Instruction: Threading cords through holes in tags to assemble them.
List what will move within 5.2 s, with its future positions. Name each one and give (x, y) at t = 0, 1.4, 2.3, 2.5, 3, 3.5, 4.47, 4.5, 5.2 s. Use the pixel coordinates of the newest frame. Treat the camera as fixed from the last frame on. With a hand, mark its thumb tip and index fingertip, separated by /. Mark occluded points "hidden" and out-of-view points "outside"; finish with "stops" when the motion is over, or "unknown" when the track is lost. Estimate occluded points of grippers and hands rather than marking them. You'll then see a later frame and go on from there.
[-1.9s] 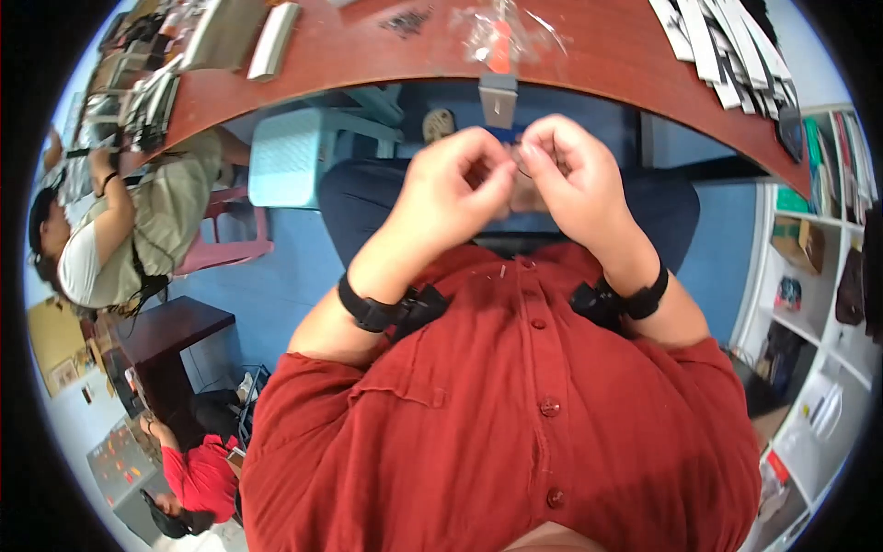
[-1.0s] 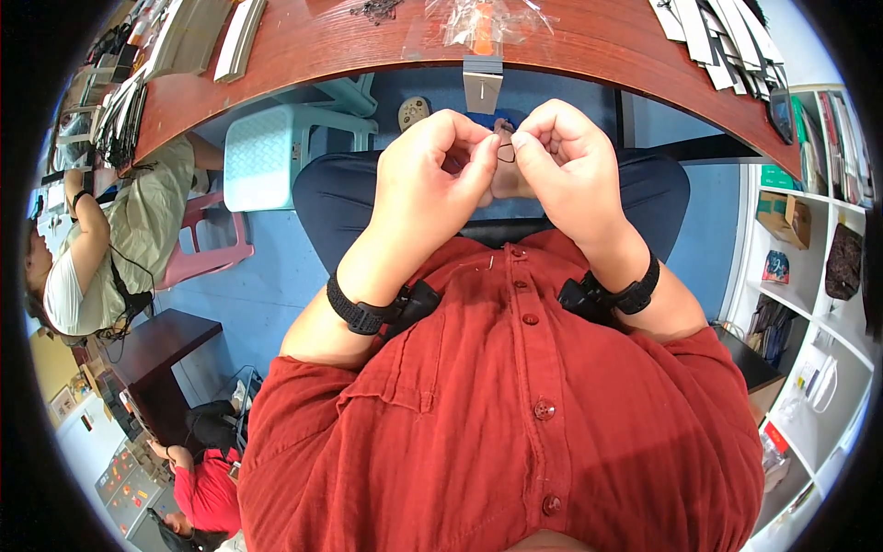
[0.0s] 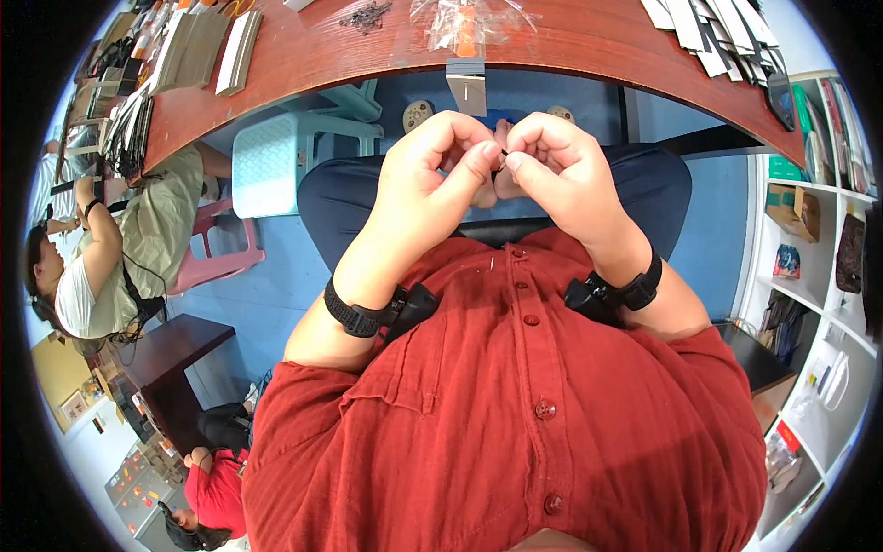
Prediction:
black cord: (504, 153) (490, 176) (489, 178) (488, 179) (500, 168) (512, 154) (491, 154) (491, 155) (486, 166)
left hand: (493, 148)/(487, 150) (497, 178)/(495, 185) (485, 184)/(481, 185) (484, 183)/(484, 184) (488, 178)/(483, 172) (489, 160)/(477, 158) (474, 148)/(471, 142) (472, 147)/(469, 141) (478, 151)/(477, 149)
right hand: (506, 158)/(512, 160) (504, 174)/(504, 159) (500, 180)/(497, 174) (504, 188)/(505, 178) (503, 180)/(498, 167) (507, 161)/(515, 151) (499, 162)/(496, 154) (500, 162)/(499, 155) (489, 162)/(488, 156)

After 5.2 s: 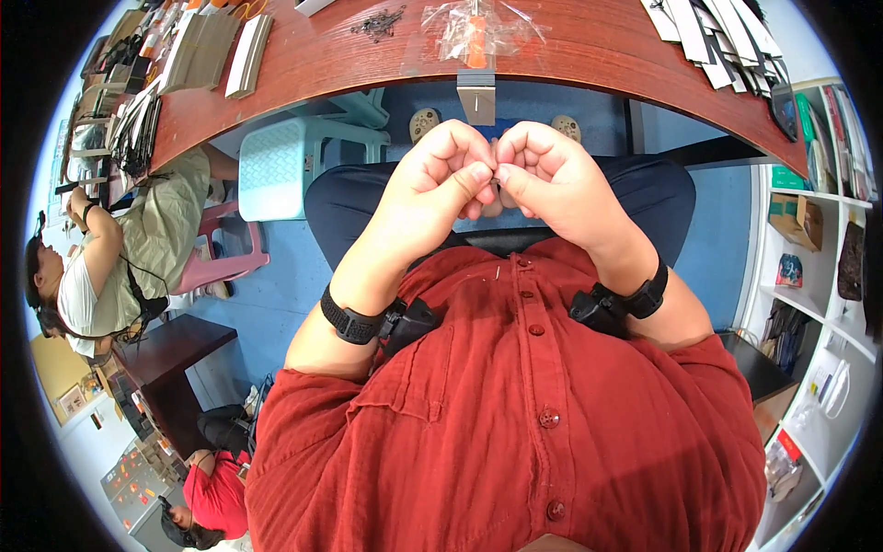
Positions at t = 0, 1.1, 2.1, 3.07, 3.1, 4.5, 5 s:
black cord: (495, 177) (496, 190) hidden (483, 154) (483, 154) (494, 135) (490, 134)
pale paper tag: (477, 106) (477, 106) (477, 106) (477, 106) (477, 106) (478, 131) (483, 132)
left hand: (489, 162)/(487, 160) (481, 188)/(486, 178) (476, 171)/(478, 169) (473, 184)/(474, 176) (471, 185)/(472, 177) (463, 136)/(454, 109) (485, 152)/(482, 144)
right hand: (499, 173)/(497, 167) (503, 183)/(498, 187) (517, 149)/(491, 152) (510, 134)/(493, 133) (512, 130)/(495, 128) (504, 153)/(499, 116) (497, 148)/(509, 170)

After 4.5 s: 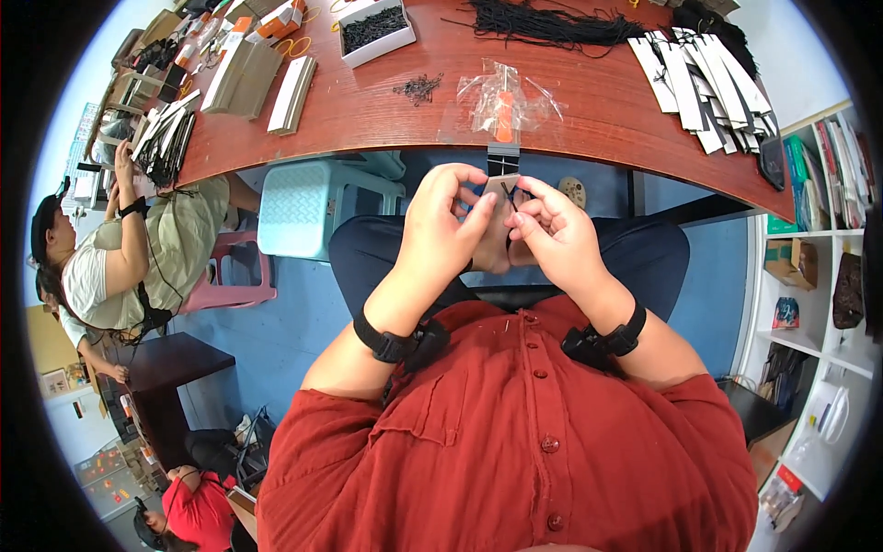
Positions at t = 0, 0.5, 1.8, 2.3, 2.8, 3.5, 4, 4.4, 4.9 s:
black cord: (512, 200) (509, 199) (516, 223) (520, 211) hidden hidden hidden hidden hidden
pale paper tag: hidden hidden hidden hidden (299, 77) (442, 166) (499, 187) (499, 182) (503, 174)
left hand: (485, 200)/(479, 176) (504, 215)/(502, 209) (509, 220)/(510, 226) (449, 170)/(455, 179) (295, 96)/(277, 82) (453, 203)/(448, 196) (494, 204)/(504, 215) (489, 211)/(482, 206) (558, 179)/(577, 175)
right hand: (520, 217)/(517, 183) (514, 213)/(523, 232) (519, 240)/(507, 258) (545, 242)/(563, 225) (710, 70)/(729, 40) (531, 219)/(526, 206) (506, 191)/(518, 196) (590, 70)/(595, 54) (595, 125)/(603, 124)

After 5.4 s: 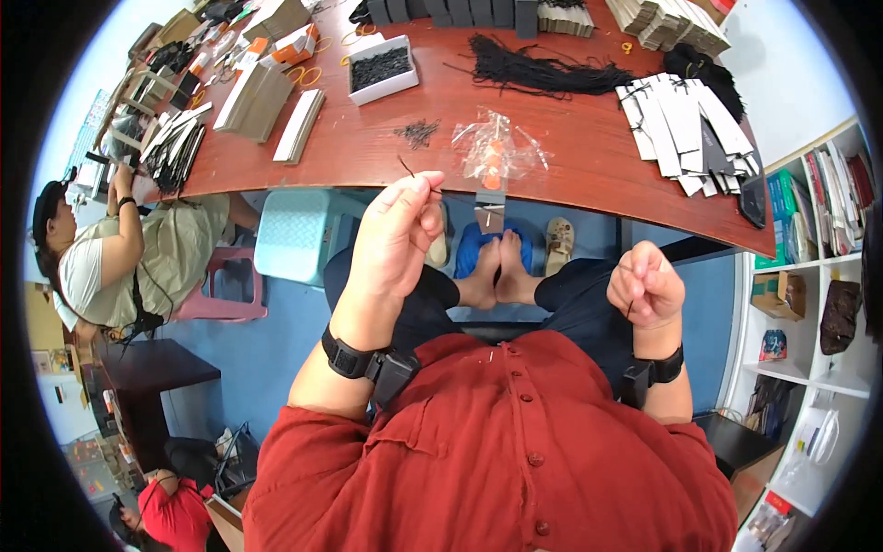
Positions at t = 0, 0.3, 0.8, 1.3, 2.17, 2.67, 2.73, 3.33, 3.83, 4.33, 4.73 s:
black cord: (517, 248) (507, 249) (514, 220) (512, 249) (500, 275) (502, 282) (501, 281) (497, 282) (500, 283) (504, 262) (498, 285)
left hand: (414, 180)/(434, 174) (383, 189)/(403, 184) (337, 181)/(360, 177) (498, 261)/(505, 247) (496, 254)/(500, 244) (392, 124)/(385, 121) (392, 122)/(384, 119) (393, 118)/(399, 109) (397, 118)/(393, 111) (452, 224)/(459, 215) (492, 272)/(496, 260)
right hand: (654, 277)/(643, 272) (657, 265)/(644, 241) (704, 241)/(698, 233) (523, 266)/(519, 242) (511, 259)/(501, 266) (507, 273)/(498, 281) (507, 272)/(499, 280) (501, 276)/(497, 285) (507, 278)/(500, 287) (510, 257)/(501, 265) (503, 270)/(499, 279)

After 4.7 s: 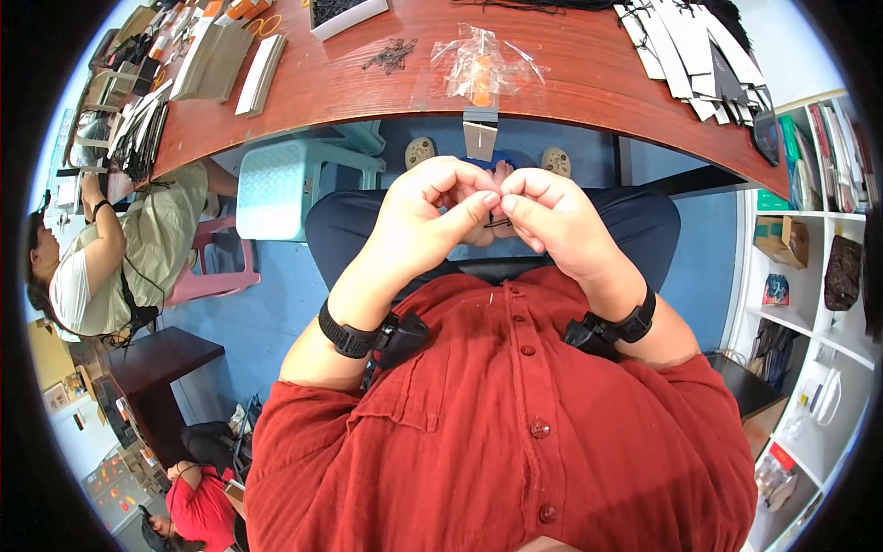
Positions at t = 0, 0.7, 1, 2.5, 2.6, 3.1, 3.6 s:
black cord: (498, 215) (509, 196) (498, 188) (493, 174) (493, 174) (494, 217) (496, 228)
left hand: (490, 200)/(493, 186) (498, 194)/(492, 187) (489, 190)/(484, 191) (492, 179)/(501, 167) (492, 177)/(498, 170) (485, 210)/(482, 206) (503, 234)/(500, 242)
right hand: (503, 198)/(499, 207) (510, 178)/(507, 181) (516, 178)/(519, 185) (506, 186)/(501, 186) (503, 187)/(495, 187) (511, 210)/(520, 205) (511, 224)/(508, 213)

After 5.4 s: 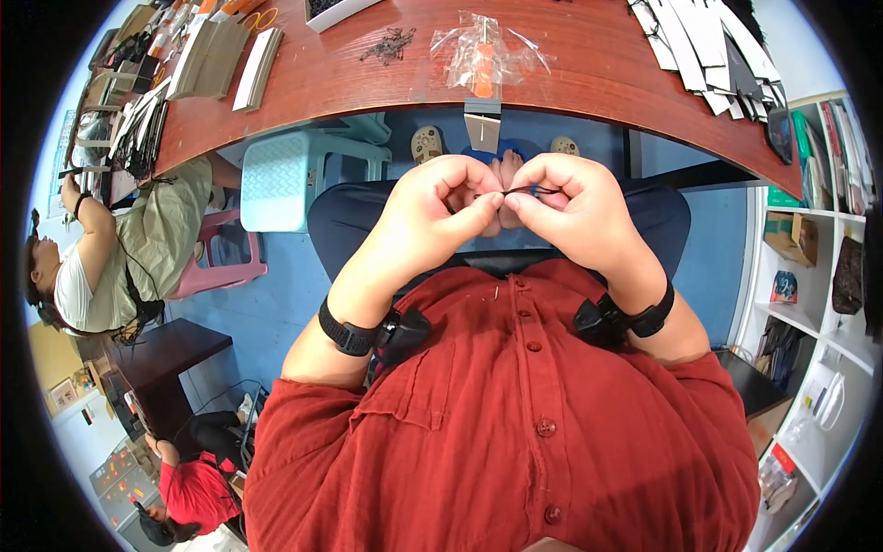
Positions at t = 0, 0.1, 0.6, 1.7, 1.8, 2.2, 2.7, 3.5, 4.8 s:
black cord: (521, 192) (522, 186) (526, 188) (497, 201) (498, 203) (501, 213) (494, 206) (486, 208) (487, 175)
left hand: (500, 201)/(496, 196) (501, 198)/(492, 191) (497, 192)/(495, 184) (487, 194)/(487, 191) (490, 191)/(488, 189) (495, 198)/(490, 195) (492, 191)/(497, 172) (475, 205)/(475, 197) (487, 196)/(481, 201)
right hand: (512, 203)/(514, 195) (513, 200)/(520, 191) (520, 194)/(529, 184) (506, 204)/(499, 198) (510, 198)/(498, 188) (507, 209)/(506, 203) (502, 201)/(499, 199) (494, 207)/(489, 213) (496, 166)/(484, 159)

